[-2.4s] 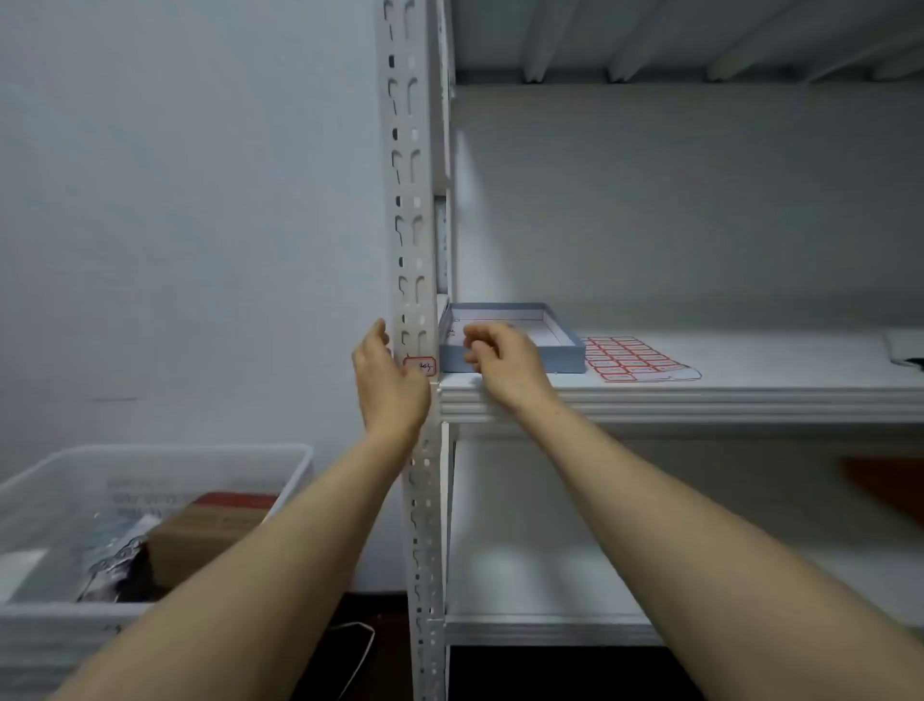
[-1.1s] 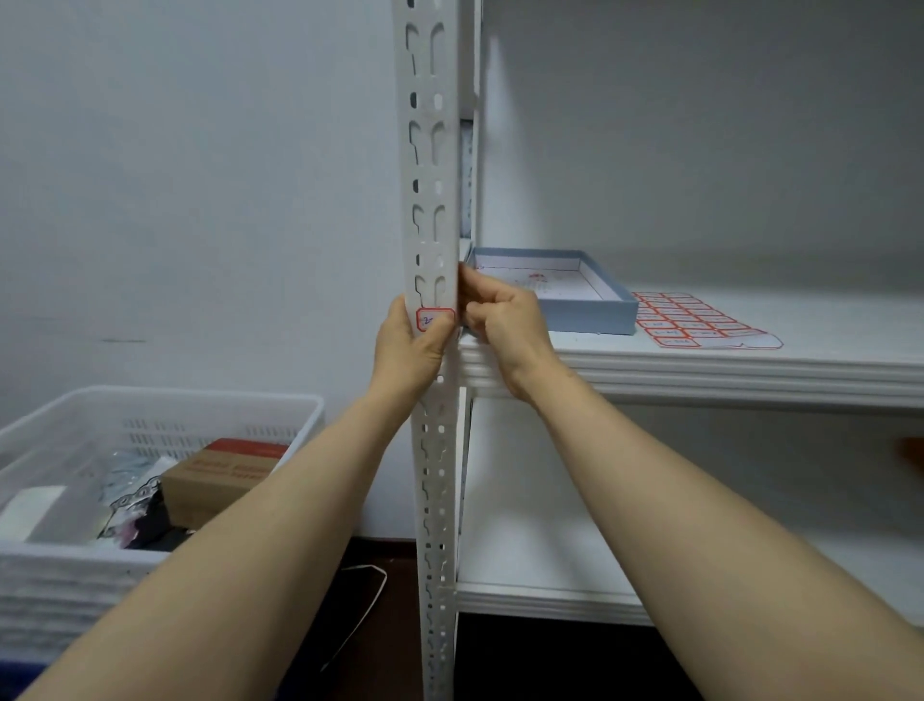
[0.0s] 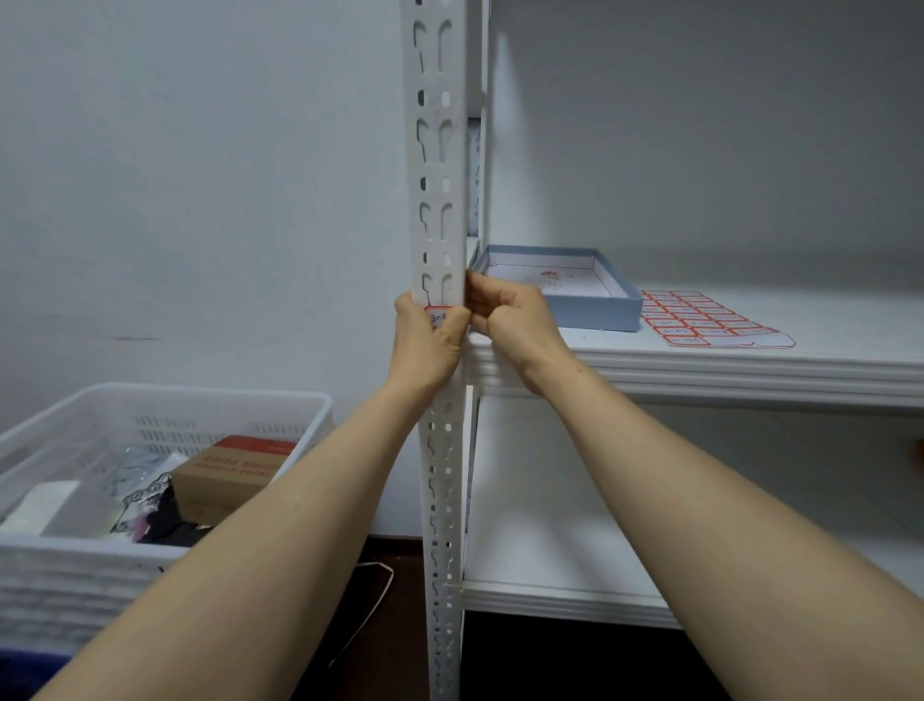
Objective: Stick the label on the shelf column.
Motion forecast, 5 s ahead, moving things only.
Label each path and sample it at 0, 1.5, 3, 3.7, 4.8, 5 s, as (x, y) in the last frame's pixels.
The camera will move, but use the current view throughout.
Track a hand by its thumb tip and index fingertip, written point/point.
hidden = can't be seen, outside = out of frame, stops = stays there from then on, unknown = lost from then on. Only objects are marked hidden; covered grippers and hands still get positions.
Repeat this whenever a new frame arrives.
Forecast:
left hand: (454, 304)/(444, 306) (452, 308)/(428, 296) (452, 311)/(426, 299) (454, 314)/(431, 299) stops

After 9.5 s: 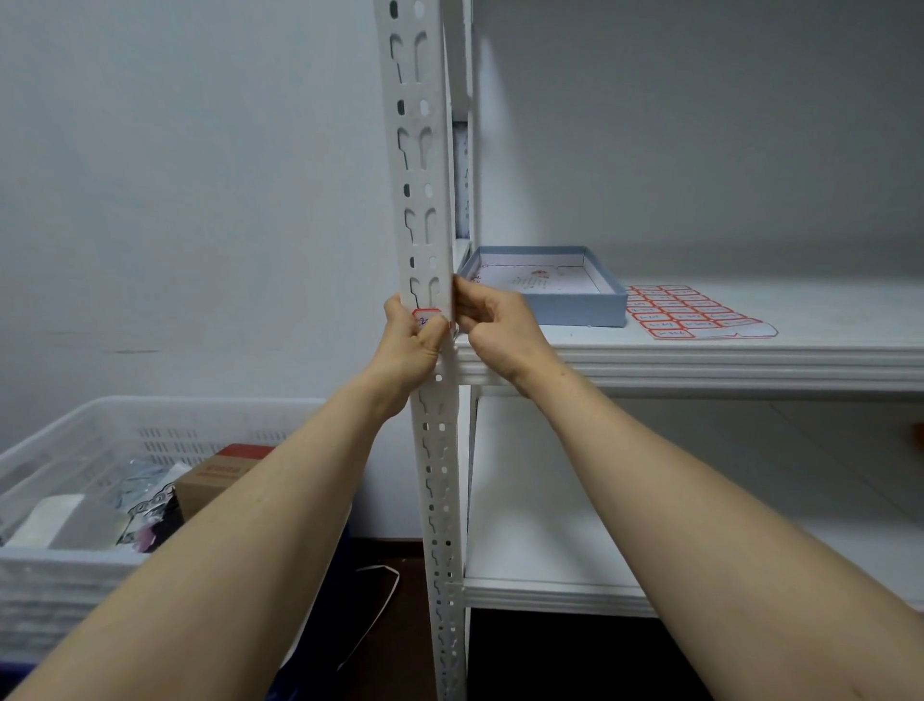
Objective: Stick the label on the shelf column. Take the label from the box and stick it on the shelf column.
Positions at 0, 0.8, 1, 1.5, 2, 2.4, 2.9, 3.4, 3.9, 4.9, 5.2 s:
left hand: (438, 315)/(419, 303) (434, 323)/(426, 295) (376, 304)/(388, 282) (541, 259)/(545, 256) (556, 240)/(568, 236) (537, 249)/(554, 237) (453, 274)/(439, 212) (414, 212)/(443, 249) (411, 211)/(449, 238) (410, 210)/(449, 244) (411, 205)/(447, 253)
right hand: (465, 339)/(439, 282) (450, 333)/(437, 284) (474, 329)/(468, 280) (582, 270)/(562, 237) (617, 243)/(590, 219) (614, 256)/(580, 231) (525, 262)/(516, 253) (446, 316)/(446, 310) (433, 314)/(438, 314) (440, 312)/(445, 303) (434, 301)/(446, 307)

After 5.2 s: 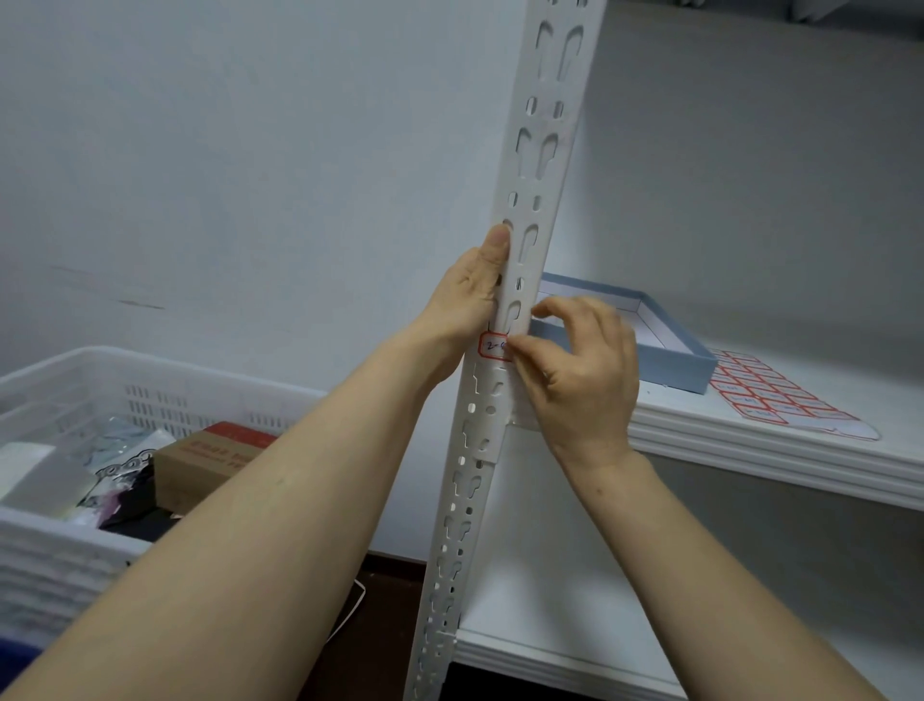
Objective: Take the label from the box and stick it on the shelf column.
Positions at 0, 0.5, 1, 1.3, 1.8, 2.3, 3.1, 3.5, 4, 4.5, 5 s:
left hand: (514, 217)/(529, 275) (510, 221)/(535, 267) (509, 221)/(530, 266) (511, 222)/(529, 262) (509, 222)/(523, 260) (503, 222)/(517, 272) (501, 220)/(515, 261) (505, 219)/(524, 267) (507, 216)/(518, 274) (505, 217)/(518, 268) (498, 225)/(489, 256)
right hand: (513, 327)/(521, 336) (523, 329)/(532, 338) (528, 337)/(532, 340) (524, 343)/(524, 342) (522, 349)/(521, 353) (527, 339)/(521, 342) (527, 342)/(523, 347) (521, 345)/(522, 352) (531, 353)/(533, 358) (552, 353)/(559, 352) (618, 302)/(639, 288)

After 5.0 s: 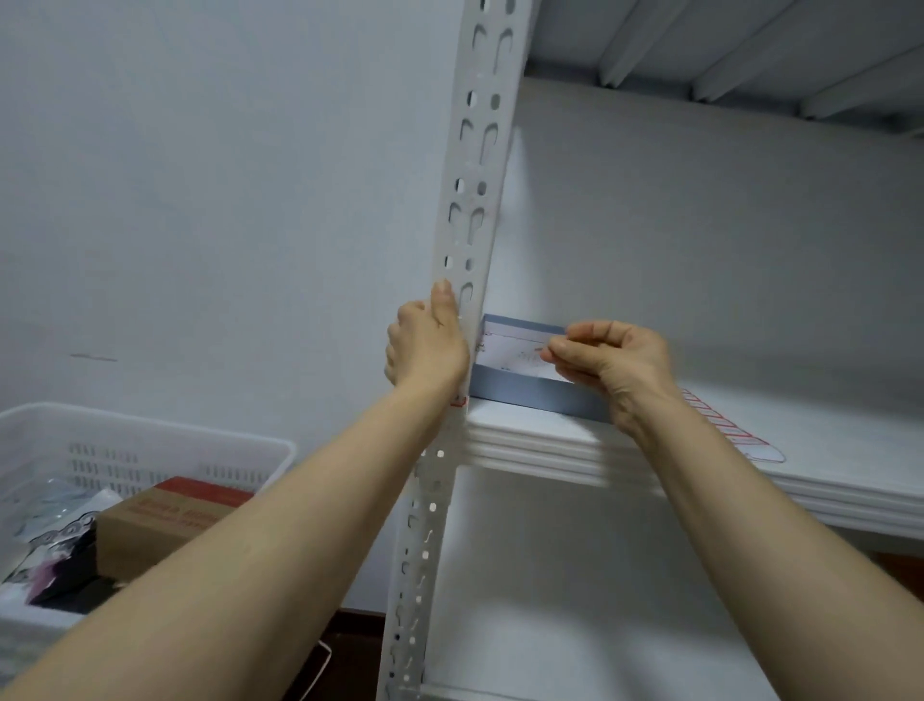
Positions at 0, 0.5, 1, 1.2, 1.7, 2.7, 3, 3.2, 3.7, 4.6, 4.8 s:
left hand: (439, 281)/(436, 307) (538, 324)/(560, 280) (548, 355)/(548, 328) (547, 356)/(549, 334) (545, 355)/(543, 337) (540, 347)/(553, 316) (536, 327)/(570, 304) (487, 316)/(519, 292) (419, 347)/(448, 379) (421, 352)/(438, 394) (421, 353)/(439, 395)
right hand: (550, 347)/(567, 334) (610, 332)/(587, 321) (591, 344)/(590, 332) (583, 343)/(588, 329) (563, 335)/(585, 340) (558, 320)/(561, 354) (561, 323)/(570, 357) (565, 334)/(560, 340) (445, 389)/(448, 385) (443, 373)/(447, 382) (442, 371)/(447, 380)

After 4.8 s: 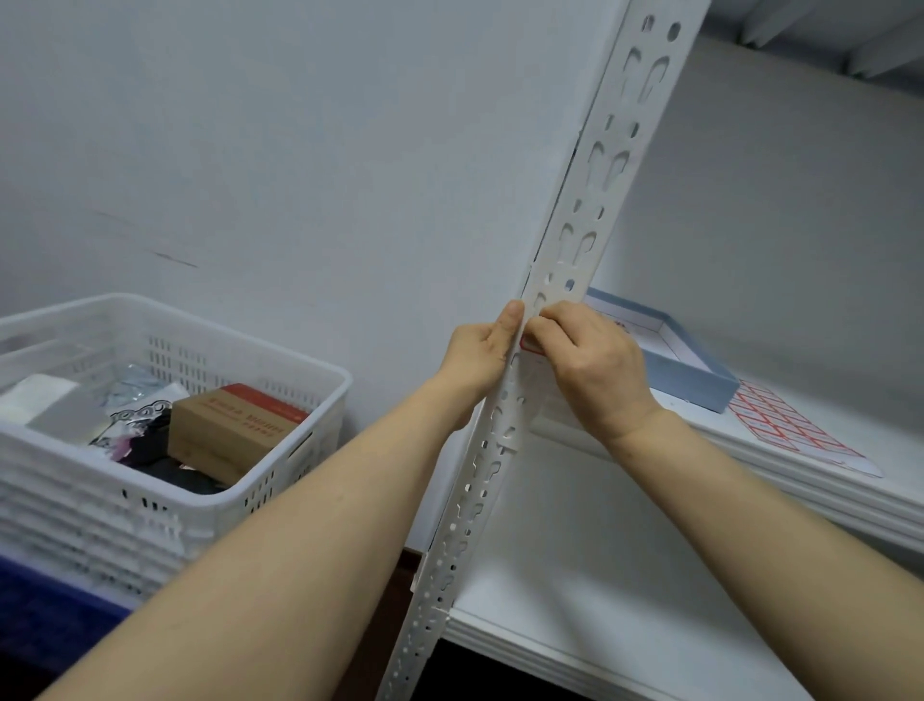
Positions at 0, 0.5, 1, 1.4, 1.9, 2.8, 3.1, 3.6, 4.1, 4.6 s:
left hand: (521, 299)/(527, 345) (519, 299)/(524, 356) (523, 300)/(524, 341) (528, 298)/(524, 345) (531, 297)/(522, 340) (532, 295)/(515, 344) (519, 297)/(493, 345) (521, 298)/(520, 346) (525, 296)/(511, 348) (524, 303)/(522, 359)
right hand: (541, 320)/(545, 330) (544, 330)/(543, 335) (538, 338)/(544, 338) (542, 338)/(543, 336) (542, 322)/(551, 333) (538, 317)/(546, 331) (548, 317)/(544, 325) (566, 329)/(570, 334) (526, 350)/(534, 343) (544, 327)/(536, 342)

